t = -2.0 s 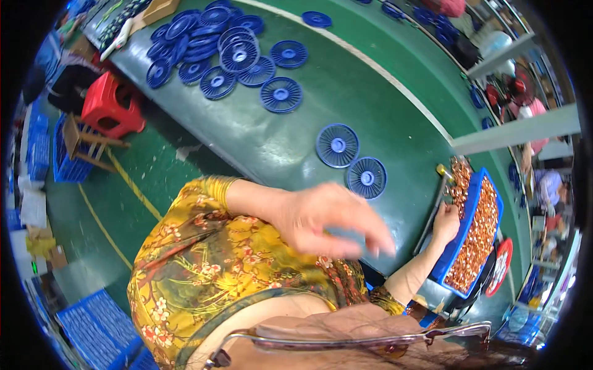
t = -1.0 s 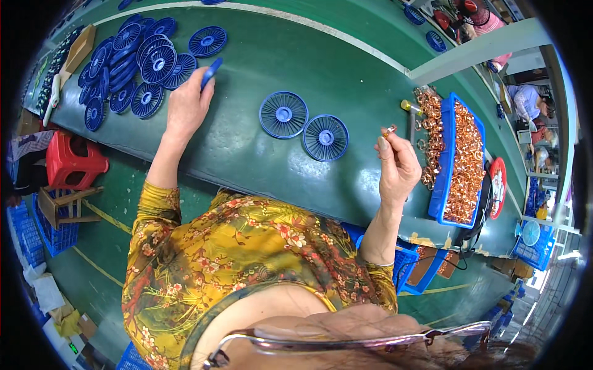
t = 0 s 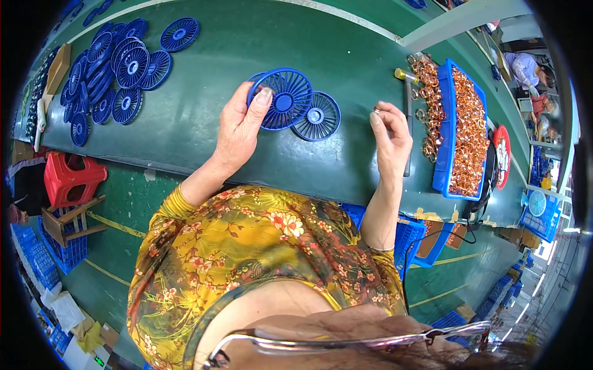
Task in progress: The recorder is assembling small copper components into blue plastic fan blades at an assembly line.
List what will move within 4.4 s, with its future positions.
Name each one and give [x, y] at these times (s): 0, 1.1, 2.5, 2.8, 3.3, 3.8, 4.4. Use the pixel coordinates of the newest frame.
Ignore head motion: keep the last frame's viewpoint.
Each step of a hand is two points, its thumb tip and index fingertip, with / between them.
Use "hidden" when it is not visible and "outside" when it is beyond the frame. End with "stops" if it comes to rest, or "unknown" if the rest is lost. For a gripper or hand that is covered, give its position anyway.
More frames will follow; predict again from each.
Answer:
blue plastic fan grille: [281, 99] [308, 116] [309, 121] [307, 120] [298, 124] [304, 116] [307, 119]
small copper ring: [377, 109] [397, 118] [464, 107] hidden hidden hidden hidden
left hand: [266, 92]/[272, 94] [292, 101]/[299, 114] [289, 107]/[291, 114] stops
right hand: [374, 118]/[376, 116] [410, 127]/[400, 124] [462, 107]/[459, 110] unknown

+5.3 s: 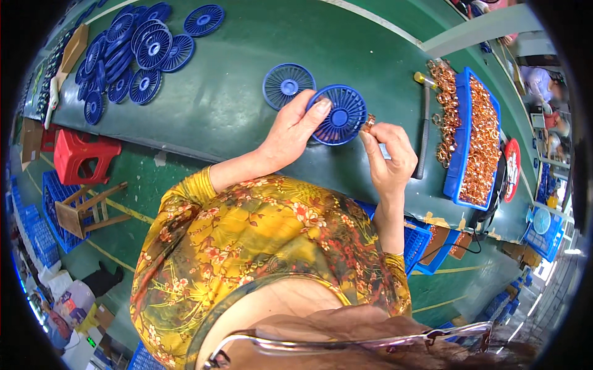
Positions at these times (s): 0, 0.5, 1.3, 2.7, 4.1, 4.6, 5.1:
blue plastic fan grille: [337, 116] [333, 112] [334, 131] [246, 78] stops
blue plastic fan grille: [154, 49] [154, 49] [154, 49] [164, 48] [339, 113] stops
small copper ring: [368, 123] [336, 118] [338, 141] hidden hidden hidden hidden
small copper ring: hidden hidden hidden [426, 119] [345, 118] stops
left hand: [326, 102]/[326, 111] [329, 113]/[324, 103] [331, 141]/[332, 109] [174, 50]/[163, 40] [331, 107]/[335, 96] [333, 111]/[333, 94] [336, 117]/[335, 95]
right hand: [362, 133]/[370, 129] [331, 126]/[339, 125] [373, 141]/[375, 119] [420, 121]/[429, 118] [341, 130]/[347, 126] [339, 127]/[345, 124] [341, 128]/[353, 118]

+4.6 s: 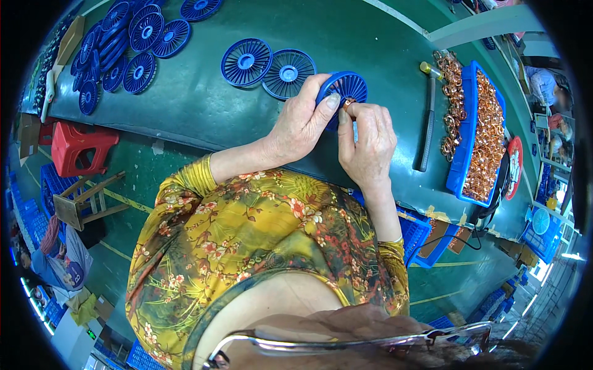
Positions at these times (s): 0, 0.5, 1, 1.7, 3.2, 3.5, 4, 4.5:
blue plastic fan grille: [342, 97] [348, 98] [354, 134] [406, 157] [399, 139] stops
blue plastic fan grille: [200, 6] [200, 6] [200, 6] [200, 6] outside [306, 53] [344, 101] [347, 103]
small copper ring: [348, 104] [350, 105] [366, 126] [386, 153] hidden hidden hidden hidden
small copper ring: hidden hidden hidden hidden [441, 109] [392, 118] [352, 109] [353, 109]
left hand: [337, 97]/[337, 81] [340, 105]/[338, 81] [348, 133]/[348, 108] [375, 156]/[390, 139] outside/[176, 6] [281, 61]/[279, 51] [329, 114]/[326, 94] [340, 116]/[341, 82]
right hand: [342, 115]/[349, 111] [344, 116]/[358, 105] [349, 142]/[355, 119] [421, 126]/[430, 112] [434, 116]/[440, 117] [383, 124]/[394, 126] [345, 120]/[353, 117] [348, 117]/[368, 99]

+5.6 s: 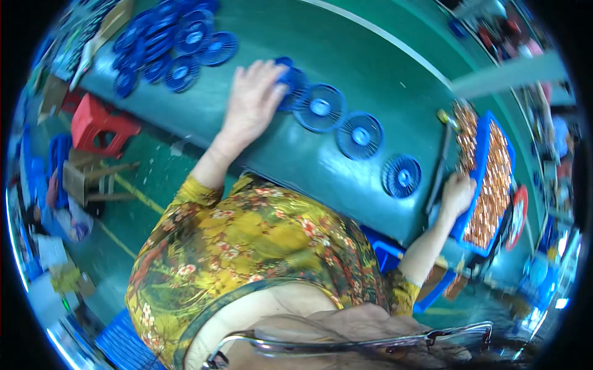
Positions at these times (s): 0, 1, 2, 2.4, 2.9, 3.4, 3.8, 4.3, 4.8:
blue plastic fan grille: [192, 37] [191, 22] [365, 128] [362, 126] [356, 150] [218, 52] [225, 67] stops
yellow-headed mallet: [442, 162] [442, 162] [442, 162] [442, 162] [442, 162] [444, 153] [446, 169] [454, 241] [428, 219]
small copper ring: hidden hidden [369, 133] [368, 136] [365, 167] hidden hidden hidden hidden
left hand: [281, 87]/[282, 67] [224, 22]/[211, 9] [354, 120]/[357, 114] [351, 139]/[355, 116] [359, 162]/[368, 130] [222, 61]/[217, 45] [284, 85]/[279, 60] [393, 193]/[426, 152] [398, 195]/[429, 143]
right hand: [459, 175]/[459, 180] [455, 165]/[456, 169] [361, 144]/[369, 140] [363, 142]/[375, 131] [360, 170]/[370, 147] [436, 168]/[447, 165] [440, 190]/[446, 183] [436, 260]/[452, 245] [415, 241]/[426, 225]

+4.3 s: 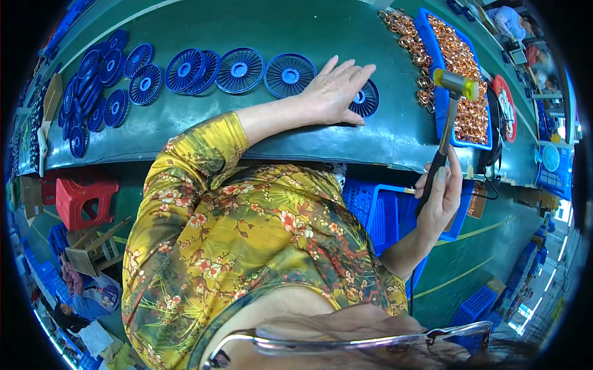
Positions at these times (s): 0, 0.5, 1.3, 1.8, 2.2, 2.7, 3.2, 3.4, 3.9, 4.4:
blue plastic fan grille: [240, 70] [240, 70] [240, 70] [240, 70] [239, 72] [264, 80] [257, 38] stops
blue plastic fan grille: [290, 76] [290, 76] [306, 87] [303, 84] [299, 59] stops
blue plastic fan grille: [184, 70] [184, 70] [184, 70] [184, 70] [184, 70] [184, 70] [184, 70] [194, 66] [265, 95] [275, 104]
yellow-headed mallet: [446, 139] [406, 128] [398, 119] [342, 105] [319, 134] [312, 103] [319, 102] [294, 124] [338, 90] [309, 123]
left hand: [360, 122]/[372, 66] [365, 121]/[370, 56] [311, 105]/[321, 43] [313, 111]/[316, 42] [253, 93]/[249, 28] [284, 108]/[274, 41] [252, 94]/[233, 29] [214, 82]/[191, 35] [278, 119]/[275, 76] [285, 127]/[267, 65]
right hand: [438, 169]/[447, 146] [406, 160]/[409, 138] [404, 154]/[403, 131] [373, 135]/[369, 111] [356, 154]/[347, 136] [351, 133]/[342, 111] [348, 128]/[341, 108] [333, 137]/[325, 118] [362, 113]/[360, 98] [353, 141]/[348, 117]

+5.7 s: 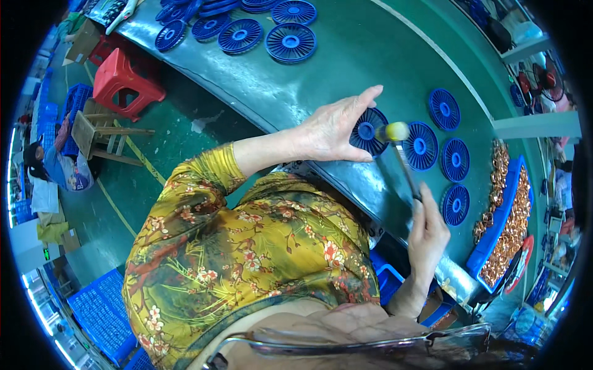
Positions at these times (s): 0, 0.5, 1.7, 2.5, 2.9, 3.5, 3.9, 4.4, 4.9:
blue plastic fan grille: [367, 131] outside outside outside outside outside outside hidden hidden
blue plastic fan grille: [455, 204] [455, 204] [452, 195] [457, 56] [457, 56] [457, 56] [457, 56] [457, 56] hidden
blue plastic fan grille: [291, 43] [296, 40] [362, 150] [391, 1] outside outside outside hidden hidden
blue plastic fan grille: [294, 12] [294, 12] [294, 12] [294, 12] [294, 12] [301, 19] [367, 70] stops
blue plastic fan grille: [240, 36] [240, 36] [240, 36] [240, 36] [240, 36] [239, 32] [304, 23] [324, 31] [324, 31]
blue plastic fan grille: hidden hidden outside outside outside outside outside outside [357, 43]
yellow-headed mallet: [408, 172] [372, 173] [432, 186] [461, 74] [456, 105] stops
left hand: [367, 157]/[380, 85] [319, 61]/[306, 10] [356, 176]/[390, 156] [410, 30]/[417, 20] [404, 47]/[411, 31] [322, 46]/[304, 15] [362, 50]/[362, 30] outside [349, 50]/[345, 41]
right hand: [416, 203]/[426, 181] [392, 199]/[398, 177] [430, 203]/[445, 211] [455, 87]/[467, 97] [491, 142]/[496, 151] [479, 163]/[480, 165] [467, 153]/[471, 154] [458, 158]/[462, 163] [452, 164]/[459, 169]

